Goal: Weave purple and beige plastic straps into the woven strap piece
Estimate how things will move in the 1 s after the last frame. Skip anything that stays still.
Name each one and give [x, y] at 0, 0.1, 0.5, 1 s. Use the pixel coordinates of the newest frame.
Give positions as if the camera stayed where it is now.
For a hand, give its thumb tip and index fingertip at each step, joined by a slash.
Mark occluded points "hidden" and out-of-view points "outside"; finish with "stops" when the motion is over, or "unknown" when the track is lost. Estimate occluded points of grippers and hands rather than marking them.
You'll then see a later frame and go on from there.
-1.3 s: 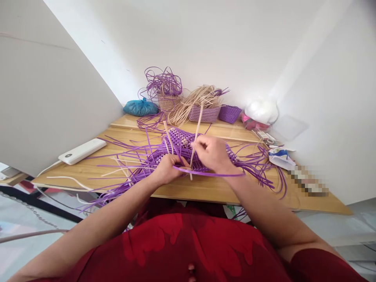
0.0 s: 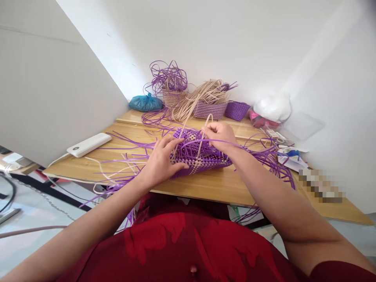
left hand: [187, 164]/[184, 141] [184, 166]/[180, 146] [173, 170]/[175, 161] [175, 176]/[173, 158]

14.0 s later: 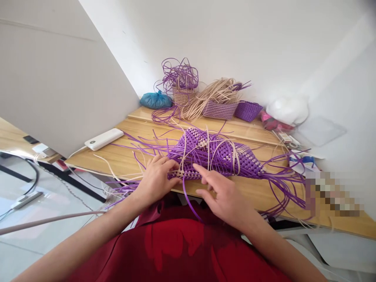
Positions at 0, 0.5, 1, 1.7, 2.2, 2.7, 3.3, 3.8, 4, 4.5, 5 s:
purple and beige woven strap piece: [207, 157] [209, 155] [212, 155] [210, 150] [206, 150] [206, 152] [206, 152] [205, 152] [205, 152] [205, 152] [201, 151]
purple plastic strap: [189, 204] [208, 197] [211, 200] hidden hidden hidden hidden [201, 184] [198, 194] [189, 188] [183, 190]
left hand: [179, 178]/[177, 172] [185, 175]/[185, 168] [193, 177]/[190, 173] [205, 172]/[203, 167] [199, 154]/[198, 161] [200, 165]/[199, 165] [196, 158]/[192, 164] [199, 171]/[193, 172] [196, 169]/[192, 172] [199, 170]/[193, 170] [197, 167]/[191, 166]
right hand: [202, 189]/[194, 168] [196, 181]/[195, 176] [208, 186]/[201, 187] [213, 160]/[212, 162] [206, 154]/[197, 152] [205, 159]/[196, 157] [209, 168]/[204, 161] [198, 169]/[196, 159] [195, 169]/[195, 157] [202, 161]/[195, 159] [206, 159]/[206, 164]

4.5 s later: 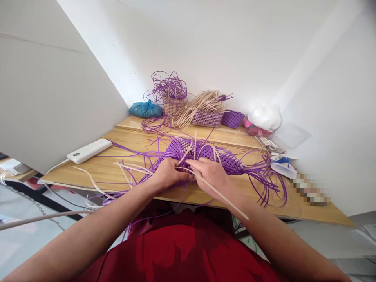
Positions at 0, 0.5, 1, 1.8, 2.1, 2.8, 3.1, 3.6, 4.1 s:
purple plastic strap: [183, 194] [177, 197] [177, 197] [177, 197] [177, 197] [177, 197] [177, 197] [196, 193] [195, 192]
left hand: [191, 177]/[186, 176] [190, 173]/[184, 173] [192, 176]/[187, 176] [192, 171]/[188, 169] [192, 174]/[189, 173] [191, 171]/[189, 169] [192, 177]/[190, 177] stops
right hand: [193, 168]/[187, 166] [198, 165]/[198, 170] [196, 160]/[195, 166] [200, 168]/[200, 173] [189, 160]/[193, 165] [198, 169]/[196, 171] [202, 178]/[196, 176] [201, 178]/[201, 183] [201, 180]/[202, 186]

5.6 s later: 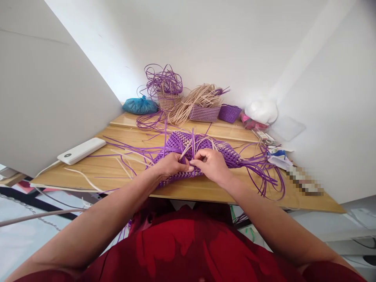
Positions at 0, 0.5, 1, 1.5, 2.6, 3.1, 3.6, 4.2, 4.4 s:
purple plastic strap: [193, 146] [192, 151] [198, 169] [194, 163] [188, 161] [182, 162] [176, 149] [185, 148] [186, 138]
left hand: [195, 170]/[187, 169] [194, 171]/[190, 169] [194, 170]/[187, 167] [193, 170]/[188, 167] [193, 171]/[188, 168] [186, 167]/[184, 166] [193, 162]/[189, 157] [194, 164]/[187, 162] [192, 165]/[189, 161]
right hand: [192, 161]/[195, 163] [190, 162]/[193, 164] [204, 170]/[205, 174] [195, 162]/[193, 165] [194, 162]/[188, 162] [186, 163]/[189, 169] [180, 130]/[174, 155] [189, 149]/[186, 154] [182, 155]/[182, 160]

